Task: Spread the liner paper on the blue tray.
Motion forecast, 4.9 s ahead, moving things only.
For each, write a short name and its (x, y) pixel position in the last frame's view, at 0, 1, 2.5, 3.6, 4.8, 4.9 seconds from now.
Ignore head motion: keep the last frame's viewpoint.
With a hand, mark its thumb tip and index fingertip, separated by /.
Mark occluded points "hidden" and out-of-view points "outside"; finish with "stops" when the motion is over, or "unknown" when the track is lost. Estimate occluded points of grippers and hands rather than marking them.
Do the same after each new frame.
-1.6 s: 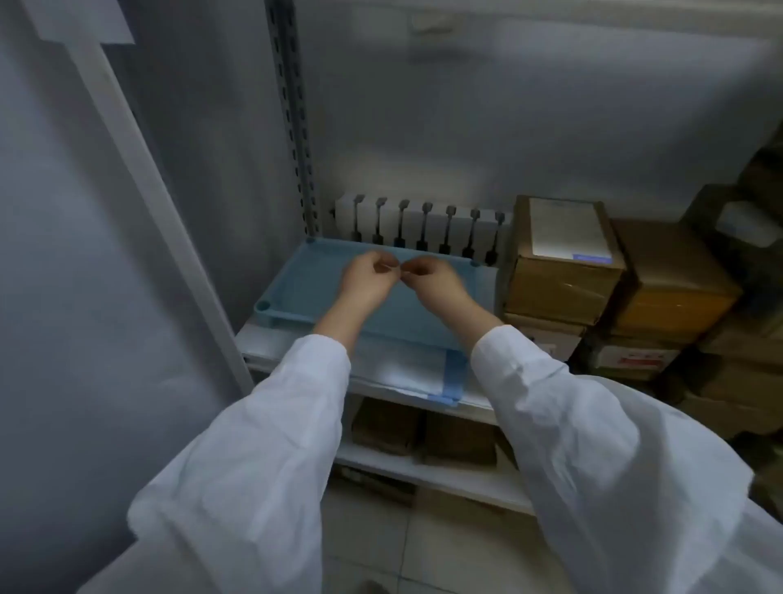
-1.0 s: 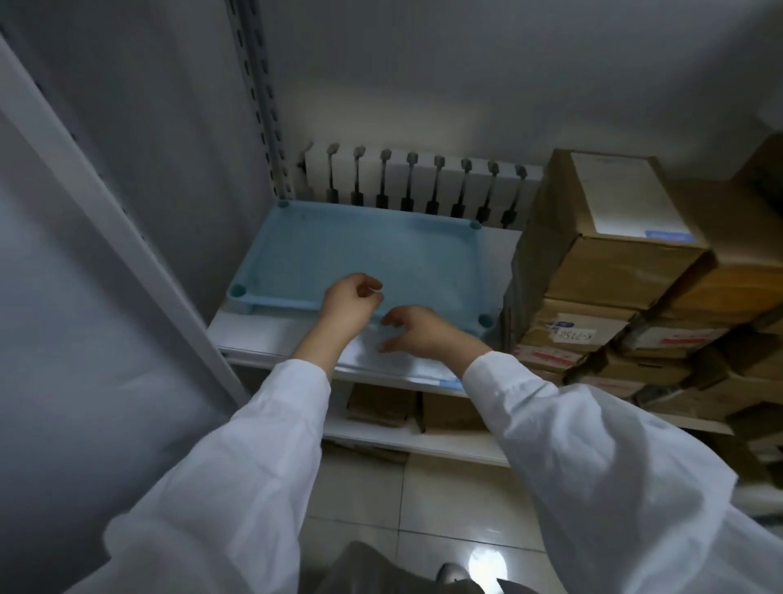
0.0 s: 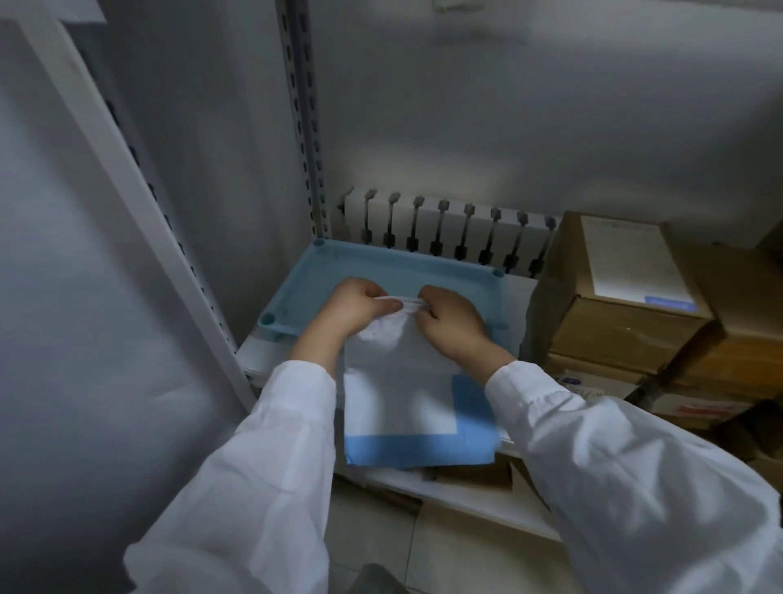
white liner pad with blue border: (410, 392) (397, 336) (405, 279) (387, 299) (362, 309) (362, 309)
left hand: (400, 302)/(391, 304) (348, 256)/(354, 262) (347, 290)/(345, 280) (367, 354)/(375, 341) (388, 315)/(391, 314) (390, 295)/(403, 301)
right hand: (421, 309)/(421, 308) (377, 283)/(382, 250) (446, 314)/(448, 274) (422, 366)/(418, 362) (391, 304)/(407, 304) (398, 280)/(412, 282)

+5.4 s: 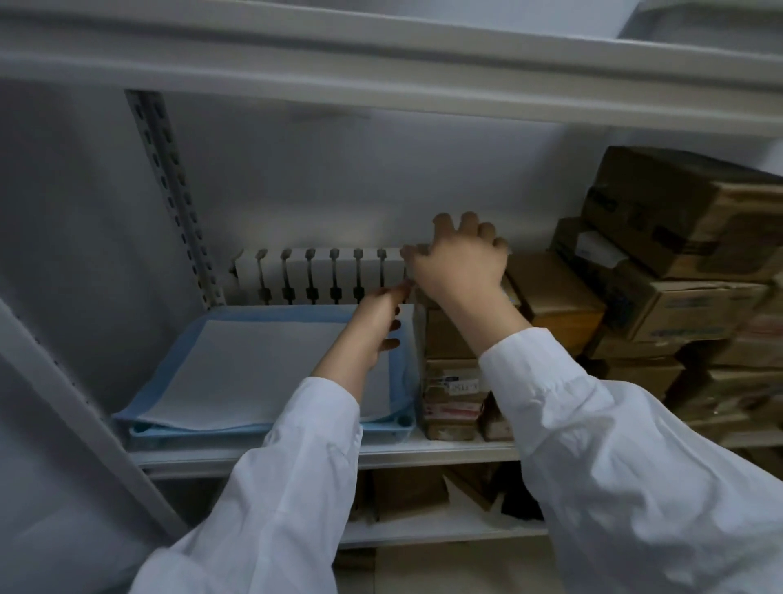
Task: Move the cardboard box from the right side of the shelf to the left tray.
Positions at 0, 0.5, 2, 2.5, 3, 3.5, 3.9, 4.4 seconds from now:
cardboard box with large white top label: (447, 325) (463, 297) (432, 244) (324, 279) (261, 298) (219, 318) (206, 336) (218, 345)
small cardboard box with number sticker: (455, 380) (455, 380) (356, 335) (233, 338) (162, 290) (153, 268) (148, 274) (173, 279)
left hand: (412, 282)/(402, 296) (440, 268)/(433, 295) (353, 329)/(341, 342) (219, 330)/(225, 339) (115, 295)/(152, 298) (103, 276)/(141, 277) (97, 276)/(134, 280) (125, 275)/(155, 283)
right hand: (411, 242)/(440, 218) (451, 230)/(465, 237) (430, 229)/(427, 247) (348, 258)/(347, 282) (276, 276)/(282, 300) (234, 302)/(230, 321) (217, 325)/(220, 332) (228, 336)/(237, 342)

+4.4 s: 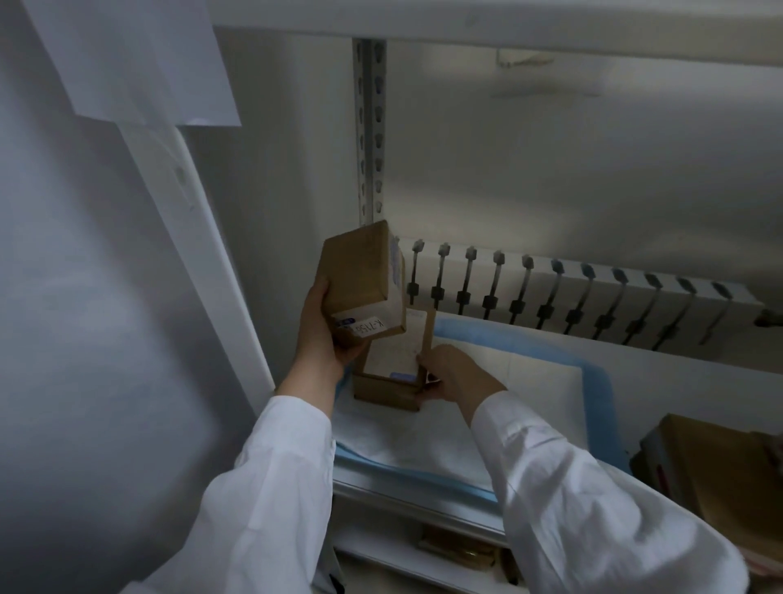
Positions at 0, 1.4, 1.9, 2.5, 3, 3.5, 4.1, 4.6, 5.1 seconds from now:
cardboard box with large white top label: (395, 363) (391, 385) stops
small cardboard box with number sticker: (363, 282) (389, 316) (393, 334) stops
small cardboard box with red and white label: (716, 480) (716, 480) (716, 480) (716, 480) (717, 498) (639, 409) (610, 409) (579, 378) (489, 320)
small taped cardboard box: (709, 564) (709, 564) (709, 564) (709, 564) (709, 564) (709, 564) (688, 512) (690, 401) (575, 304)
left hand: (331, 279)/(350, 286) (371, 291)/(342, 304) (461, 293)/(470, 288) (674, 418)/(672, 432) (747, 494)/(742, 521) (657, 412)/(634, 412) (626, 411)/(604, 412) (591, 384)/(560, 383) (487, 327)/(476, 333)
right hand: (413, 359)/(416, 363) (432, 312)/(415, 332) (503, 314)/(477, 325) (720, 406)/(721, 401) (723, 431)/(729, 439) (740, 479)/(723, 472) (646, 505)/(711, 486) (704, 382)/(718, 392) (588, 296)/(550, 305)

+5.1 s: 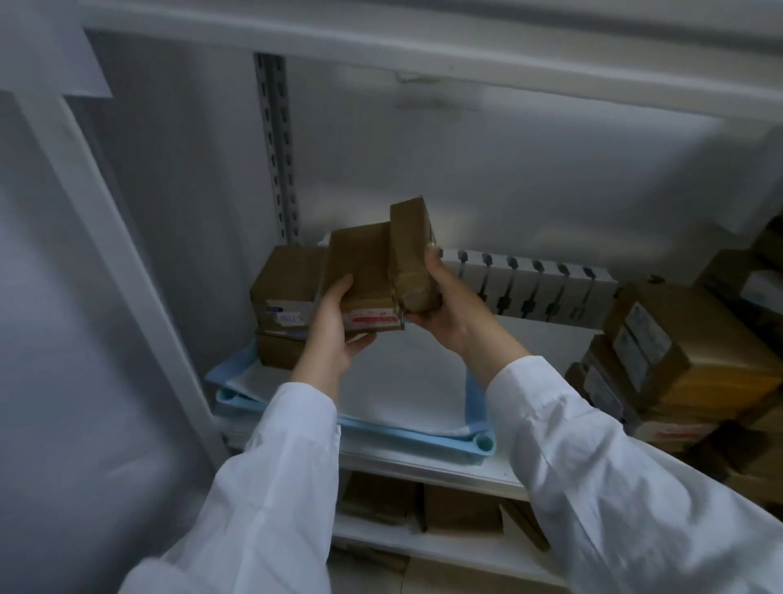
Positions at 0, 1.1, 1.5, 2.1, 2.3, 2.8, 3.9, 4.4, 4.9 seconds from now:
small cardboard box with red and white label: (363, 277) (290, 264) (288, 258) stops
small taped cardboard box: (412, 254) (300, 197) (285, 203) stops
cardboard box with orange tape: (688, 347) (688, 347) (688, 347) (688, 347) (688, 347) (688, 347) (601, 327) (529, 342) (516, 361)
small cardboard box with red and white label: (642, 410) (642, 410) (642, 410) (642, 410) (642, 410) (642, 410) (642, 410) (619, 361) (608, 365)
left hand: (354, 277)/(355, 288) (242, 184)/(263, 192) (242, 187)/(267, 200) (266, 191)/(238, 182) (304, 186)/(297, 171) (473, 266)/(485, 267) (681, 340)/(653, 352) (584, 362)/(567, 369) (554, 372)/(533, 377)
right hand: (420, 247)/(406, 261) (324, 205)/(312, 205) (297, 194)/(290, 205) (332, 202)/(322, 222) (355, 202)/(352, 221) (495, 240)/(482, 243) (734, 298)/(724, 284) (659, 403)/(665, 365) (625, 407)/(649, 363)

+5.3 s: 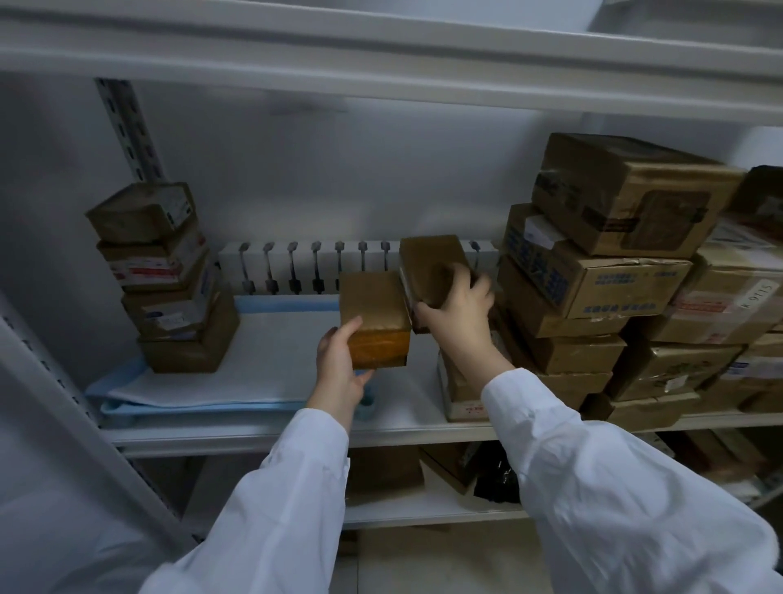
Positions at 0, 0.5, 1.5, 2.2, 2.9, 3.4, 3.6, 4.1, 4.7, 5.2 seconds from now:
cardboard box with orange tape: (374, 318) (289, 325) (271, 351) (264, 356) (243, 346) stops
small cardboard box with red and white label: (436, 277) (338, 277) (254, 288) (235, 293) (233, 300) stops
flat cardboard box with barcode label: (460, 382) (460, 382) (460, 382) (460, 382) (460, 382) (460, 382) (465, 351) (461, 347) (401, 349) (394, 344)
small cardboard box with barcode and pink labels: (464, 408) (464, 408) (464, 408) (464, 408) (464, 408) (464, 408) (464, 408) (464, 408) (460, 377) (451, 352)
left hand: (365, 317)/(349, 324) (266, 321)/(263, 331) (226, 321)/(238, 338) (214, 327)/(227, 323) (294, 324)/(306, 325) (411, 352)/(416, 360) (449, 361)/(449, 368) (447, 343)/(443, 350) (398, 359)/(390, 358) (386, 358)/(379, 354)
right hand: (418, 303)/(452, 264) (313, 285)/(358, 261) (226, 289)/(270, 265) (234, 300)/(238, 272) (295, 298)/(324, 271) (423, 328)/(440, 322) (449, 328)/(447, 320) (480, 327)/(472, 319) (439, 373)/(491, 349) (430, 343)/(469, 331)

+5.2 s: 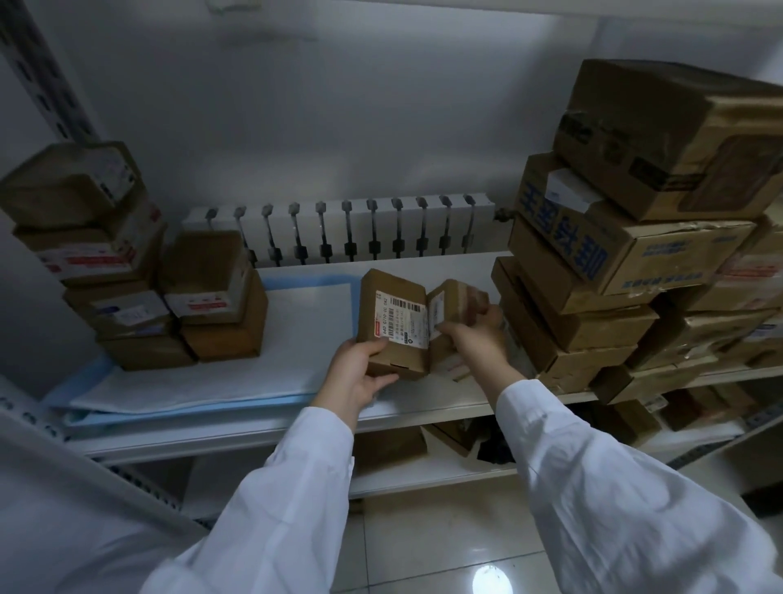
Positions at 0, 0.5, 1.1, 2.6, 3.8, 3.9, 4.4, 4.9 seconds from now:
flat cardboard box with barcode label: (394, 322) (275, 246) (199, 251) (191, 274) stops
small cardboard box with barcode and pink labels: (455, 325) (381, 239) (255, 187) (173, 212) stops
larger cardboard box with black tape: (673, 138) (673, 138) (673, 138) (673, 138) (599, 139) (594, 140) (496, 145) (368, 190)
left hand: (389, 343)/(379, 336) (252, 264)/(238, 263) (145, 252)/(147, 258) (167, 205)/(159, 187) (696, 157)/(632, 128) (726, 151)/(659, 125) (590, 79)/(526, 134) (314, 195)/(317, 197)
right hand: (436, 322)/(478, 305) (393, 231)/(398, 241) (261, 191)/(253, 193) (274, 154)/(291, 185) (778, 116)/outside outside (735, 73)/(717, 87) (412, 155)/(391, 183)

